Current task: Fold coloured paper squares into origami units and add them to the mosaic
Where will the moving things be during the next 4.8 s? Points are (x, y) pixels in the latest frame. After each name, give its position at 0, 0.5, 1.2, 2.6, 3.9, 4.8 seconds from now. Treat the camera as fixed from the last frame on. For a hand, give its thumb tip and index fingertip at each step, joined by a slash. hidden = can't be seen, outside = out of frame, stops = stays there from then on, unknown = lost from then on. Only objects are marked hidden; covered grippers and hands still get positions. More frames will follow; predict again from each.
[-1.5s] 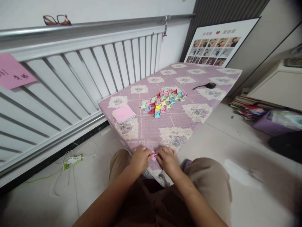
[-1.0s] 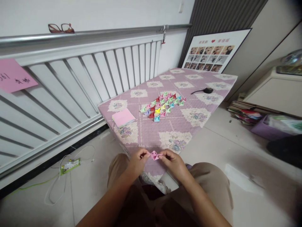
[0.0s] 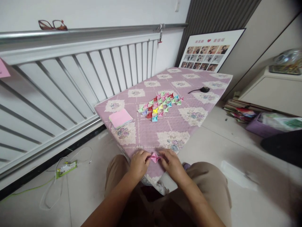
pink origami unit: (155, 157) (151, 157) (155, 157) (164, 140) (173, 130) (178, 106)
left hand: (149, 159)/(151, 156) (148, 158)/(150, 157) (148, 157)/(151, 156) (153, 138)/(154, 136) (147, 132)/(148, 128) (146, 133)/(147, 130)
right hand: (162, 157)/(158, 154) (153, 156)/(153, 157) (164, 152)/(161, 150) (171, 155)/(168, 156) (172, 131)/(170, 133) (178, 106)/(177, 107)

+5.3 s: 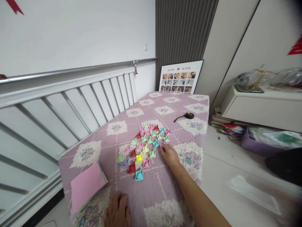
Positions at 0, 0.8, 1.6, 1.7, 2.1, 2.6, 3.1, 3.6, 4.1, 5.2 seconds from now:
pink paper square: (88, 185) (88, 185) (88, 185) (88, 185) (88, 185) (87, 178) (82, 176) (82, 177) (82, 176) hidden
left hand: (123, 210)/(126, 196) (122, 209)/(126, 196) (123, 210)/(125, 199) (122, 215)/(126, 205) (94, 212)/(99, 206) (86, 197)/(87, 186) (81, 186)/(87, 184) (82, 189)/(87, 187) (79, 188)/(80, 193) unknown
right hand: (162, 148)/(161, 148) (164, 153)/(164, 149) outside/(142, 219) outside/(141, 222) outside/(141, 221) stops

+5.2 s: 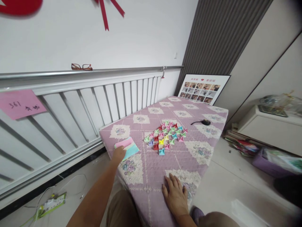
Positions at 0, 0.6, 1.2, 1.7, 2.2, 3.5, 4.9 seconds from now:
pink paper square: hidden (125, 143) (125, 143) (144, 166) (157, 197) (159, 193) (159, 195)
right hand: (165, 185)/(165, 177) (165, 185)/(165, 177) (165, 185)/(165, 177) (165, 187)/(167, 175) (169, 208)/(165, 204) (170, 197)/(171, 198) (169, 209)/(166, 194)

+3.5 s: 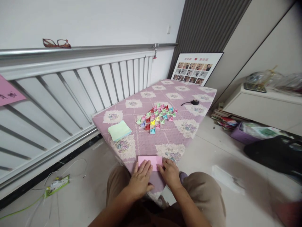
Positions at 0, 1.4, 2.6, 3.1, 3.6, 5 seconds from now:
left hand: (152, 186)/(153, 166) (150, 185)/(153, 169) (139, 184)/(141, 168) (136, 182)/(137, 171) (134, 170)/(133, 160) unknown
right hand: (159, 164)/(160, 165) (158, 172)/(156, 162) (154, 173)/(153, 171) (151, 169)/(150, 168) (156, 160)/(156, 165) (156, 173)/(155, 171)

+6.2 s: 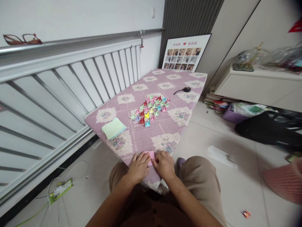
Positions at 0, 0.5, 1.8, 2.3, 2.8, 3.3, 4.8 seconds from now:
pink paper square: (150, 158) (148, 158) (149, 158) (147, 164) (149, 163) (148, 165) (143, 160)
left hand: (149, 167)/(152, 158) (148, 177)/(150, 161) (142, 165)/(143, 161) (143, 161)/(143, 163) (147, 159)/(147, 161) (146, 162)/(146, 163) (143, 173)/(146, 167)
right hand: (153, 159)/(156, 160) (154, 159)/(152, 151) (152, 161)/(154, 166) (158, 161)/(159, 154) (154, 168)/(152, 163) (158, 166)/(154, 161) (151, 157)/(154, 158)

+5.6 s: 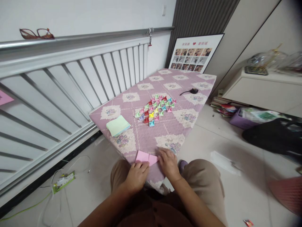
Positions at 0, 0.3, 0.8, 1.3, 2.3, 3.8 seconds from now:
left hand: (147, 172)/(150, 167) (148, 174)/(150, 167) (146, 173)/(150, 167) (142, 169)/(146, 165) (141, 165)/(145, 161) (139, 164)/(140, 168)
right hand: (159, 156)/(157, 152) (149, 176)/(148, 160) (156, 164)/(153, 157) (150, 165)/(146, 162) (146, 166)/(146, 161) (151, 167)/(152, 170)

